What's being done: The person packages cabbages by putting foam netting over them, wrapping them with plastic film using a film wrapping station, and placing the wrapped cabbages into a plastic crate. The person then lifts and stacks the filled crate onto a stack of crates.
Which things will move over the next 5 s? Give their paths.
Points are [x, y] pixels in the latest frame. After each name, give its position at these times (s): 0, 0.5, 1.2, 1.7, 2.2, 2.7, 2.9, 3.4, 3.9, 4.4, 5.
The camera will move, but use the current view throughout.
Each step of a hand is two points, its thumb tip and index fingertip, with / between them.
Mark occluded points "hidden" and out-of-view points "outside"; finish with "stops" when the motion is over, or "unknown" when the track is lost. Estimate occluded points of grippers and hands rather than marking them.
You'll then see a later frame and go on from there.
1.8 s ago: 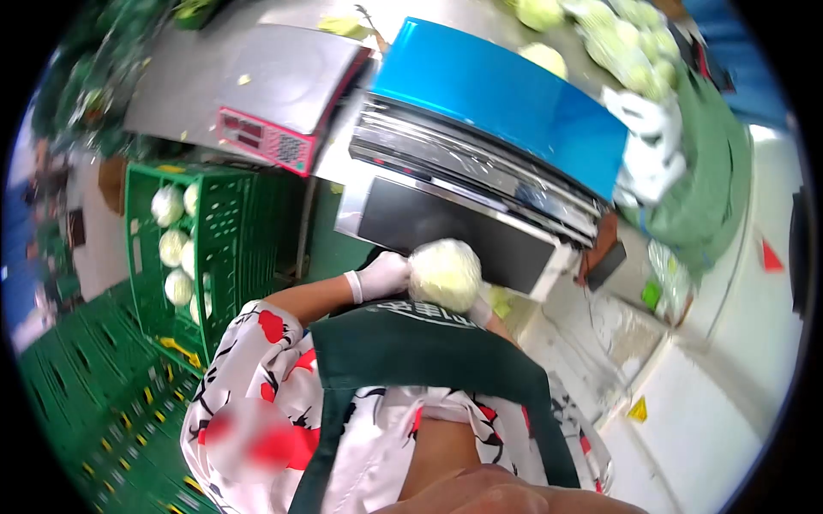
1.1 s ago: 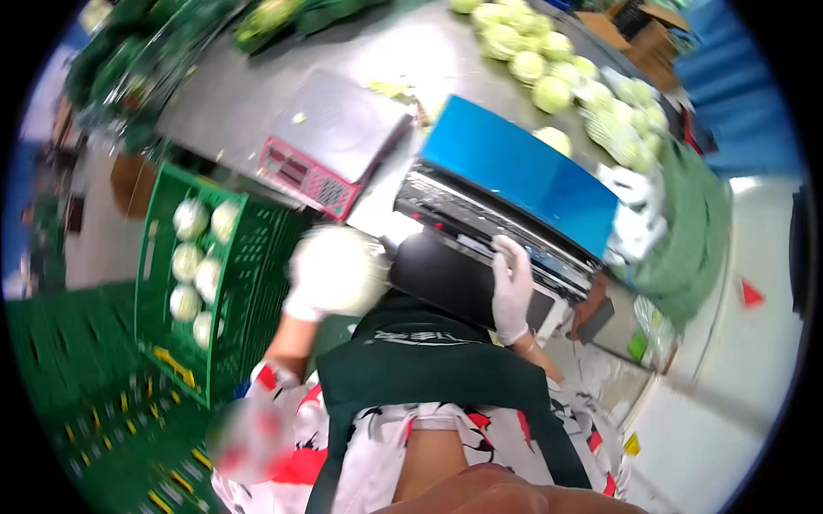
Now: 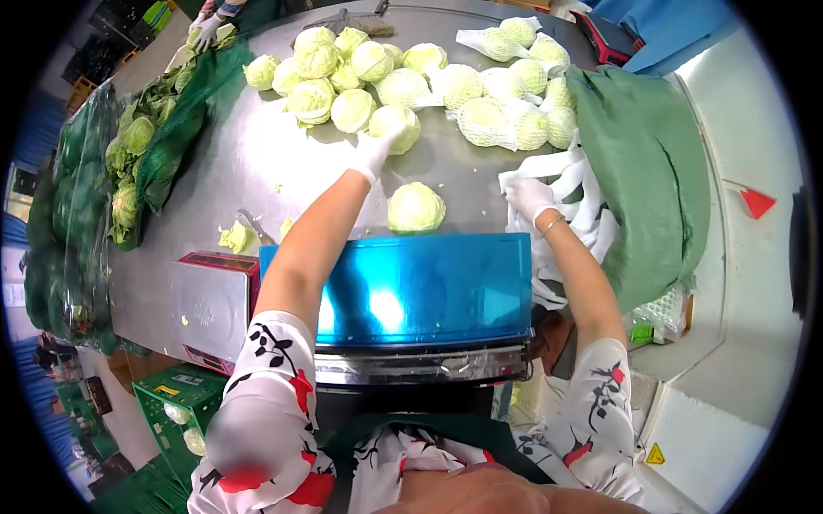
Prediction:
pale green cabbage: [395, 128] [380, 148] [385, 310] [385, 310] [385, 310] [376, 339] [361, 302] [393, 331] [391, 328] [391, 328] [392, 398]
white foam net sleeve: [547, 167] [588, 165] [464, 453] [435, 447] [392, 331] [379, 311] [362, 290] [396, 301] [394, 301] [394, 301] [395, 393]
clear plastic film: hidden hidden hidden hidden hidden hidden hidden [379, 391] [370, 377] [342, 400] [381, 399]
left hand: [404, 122]/[373, 124] [376, 146]/[374, 135] [385, 410]/[392, 398] [387, 469]/[405, 467] [314, 347]/[314, 319] [343, 287]/[372, 278] [325, 274]/[350, 260] [365, 344]/[347, 296] [312, 370]/[296, 348] [278, 425]/[263, 368] [354, 430]/[366, 378]
right hand: [506, 196]/[514, 190] [650, 171]/[653, 157] [392, 403]/[396, 403] [480, 472]/[452, 445] [459, 323]/[465, 322] [391, 288]/[378, 276] [430, 275]/[423, 239] [392, 350]/[429, 301] [455, 360]/[465, 348] [492, 436]/[502, 385] [410, 405]/[403, 386]

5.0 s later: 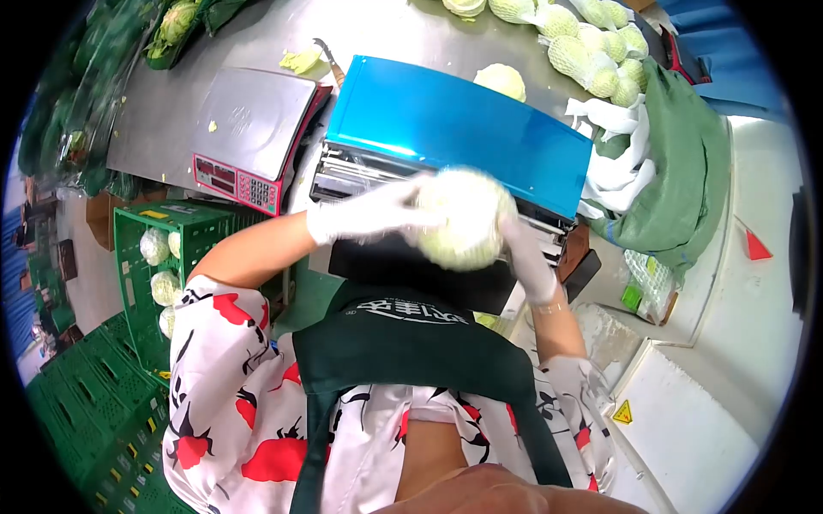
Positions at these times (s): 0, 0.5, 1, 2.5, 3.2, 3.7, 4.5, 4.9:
pale green cabbage: [462, 218] [424, 277] [422, 290] [189, 351] [226, 384] stops
white foam net sleeve: [462, 218] [424, 275] [422, 290] [189, 351] [226, 384] stops
green plastic crate: [165, 283] [165, 283] [165, 283] [165, 283] [172, 329] [166, 364] [174, 408] [226, 397]
clear plastic film: [457, 212] [425, 268] [423, 289] [190, 350] [226, 384] stops
left hand: [441, 221]/[448, 185] [390, 265]/[412, 281] [352, 267]/[367, 265] [165, 415]/[167, 399] [173, 400]/[175, 395] [172, 425]/[178, 426] [236, 469]/[240, 466] [287, 447]/[288, 443]
right hand: [496, 216]/[475, 210] [448, 272]/[427, 279] [489, 306]/[478, 315] [205, 332]/[206, 330] [134, 238]/[142, 231] [109, 278]/[111, 278] [126, 357]/[126, 352] [182, 366]/[181, 362]

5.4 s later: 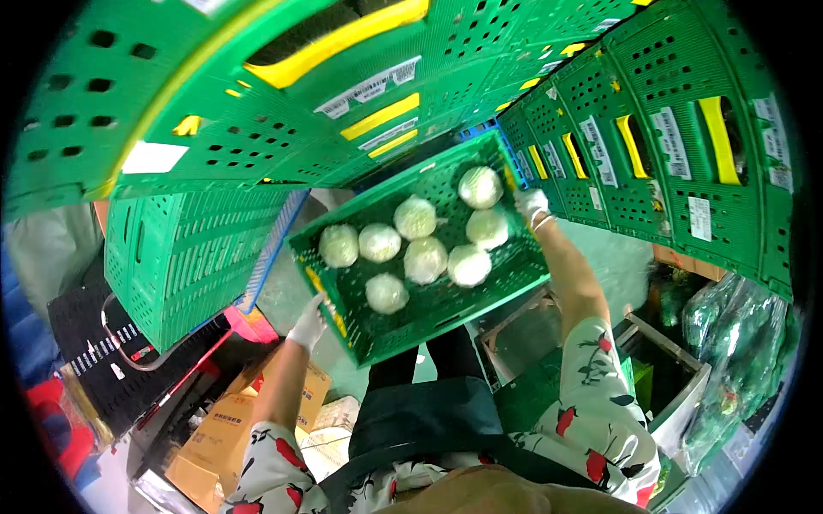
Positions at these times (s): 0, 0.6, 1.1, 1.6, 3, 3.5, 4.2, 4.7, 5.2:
green plastic crate: [418, 247] [448, 210] [443, 212] [446, 209] [434, 196] stops
green plastic crate: [566, 392] [566, 392] [566, 392] [566, 392] [558, 397] [557, 403] [553, 393] [563, 412] [580, 461]
left hand: [322, 292]/[327, 299] [358, 248]/[356, 251] [370, 249]/[365, 253] [372, 247]/[367, 251] [391, 327]/[394, 322] [547, 450]/[565, 430] [508, 444]/[525, 436] [540, 462]/[539, 455] [554, 484]/[558, 478]
right hand: [512, 191]/[515, 199] [497, 222]/[500, 220] [473, 255]/[470, 262] [478, 257]/[475, 261] [578, 418]/[584, 418] [605, 434]/[613, 424] [566, 432]/[576, 432] [583, 452]/[589, 452] [601, 502]/[606, 502]

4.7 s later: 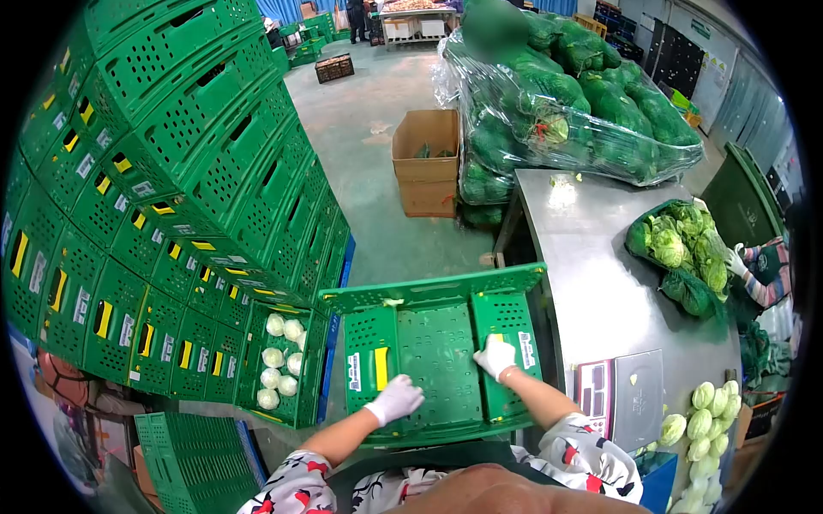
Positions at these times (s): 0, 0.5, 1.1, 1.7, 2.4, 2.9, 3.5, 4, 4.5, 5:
pale green cabbage: [673, 428] [673, 428] [673, 428] [673, 428] [668, 443] [626, 440] [642, 450] [642, 450] [642, 450] [613, 482]
white foam net sleeve: hidden hidden hidden hidden hidden hidden hidden outside [621, 496] [622, 467]
green plastic crate: [437, 360] [441, 364] [432, 420] stops
left hand: [422, 399]/[414, 396] [351, 391]/[351, 387] outside [655, 496]/[674, 470] [687, 461]/[682, 448] [645, 459]/[641, 426] outside outside [613, 487]/[618, 477] [617, 451]/[624, 450]
right hand: [478, 353]/[490, 345] [555, 340]/[565, 331] outside unknown

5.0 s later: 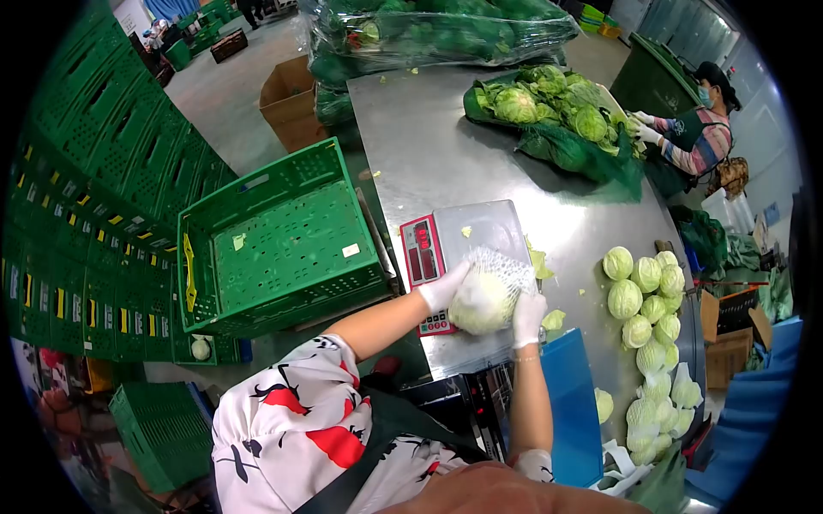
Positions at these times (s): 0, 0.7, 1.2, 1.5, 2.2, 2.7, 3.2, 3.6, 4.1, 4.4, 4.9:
pale green cabbage: [482, 299] [576, 429] [566, 468] [561, 473] [561, 473] [561, 473] [566, 474] outside [455, 499] [419, 487] outside
white foam net sleeve: [490, 285] [582, 419] [570, 466] [568, 471] [566, 473] [566, 473] [567, 475] outside [457, 501] [420, 488] outside
clear plastic film: hidden hidden [511, 470] [511, 470] [509, 467] outside [556, 483] [475, 510] [457, 501] [419, 490] outside
left hand: [477, 267]/[488, 269] [598, 399]/[603, 392] [573, 467]/[581, 447] [560, 461]/[572, 427] [497, 427]/[520, 411] outside [554, 485]/[586, 447] [461, 513]/[449, 507] [433, 474]/[446, 474] [406, 463]/[402, 464] [485, 496]/[508, 479]
right hand: [527, 278]/[520, 285] [601, 439]/[597, 415] [573, 476]/[585, 470] [569, 492]/[578, 486] [526, 504]/[531, 501] outside [557, 489]/[581, 469] outside/[463, 512] outside outside [441, 499]/[432, 488]

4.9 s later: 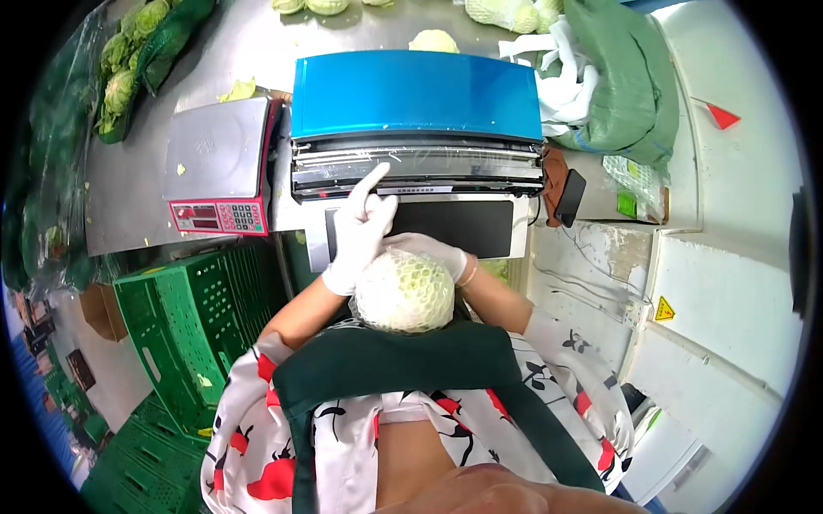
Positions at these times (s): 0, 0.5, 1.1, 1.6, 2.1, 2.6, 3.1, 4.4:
pale green cabbage: [404, 290] [314, 261] [188, 330] stops
pale green cabbage: [433, 42] [433, 42] [433, 42] [436, 47] outside [381, 62] [389, 76] [412, 88]
white foam net sleeve: [404, 290] [314, 261] [188, 330] stops
white foam net sleeve: hidden hidden [601, 59] [618, 113] [571, 171] [497, 182] [419, 254] [407, 88]
clear plastic film: [404, 290] [314, 261] [188, 330] stops
left hand: [394, 203]/[384, 168] [260, 228]/[319, 214] [141, 268]/[138, 272] [458, 45]/[416, 34] outside [411, 92]/[412, 38] [406, 187]/[424, 188] [382, 57]/[397, 49]
right hand: [386, 255]/[368, 261] [546, 120]/[555, 98] [643, 62]/[659, 58] [586, 63]/[573, 52] [463, 110]/[465, 107] [429, 78]/[443, 49] [464, 178]/[443, 183] [439, 58]/[429, 49]

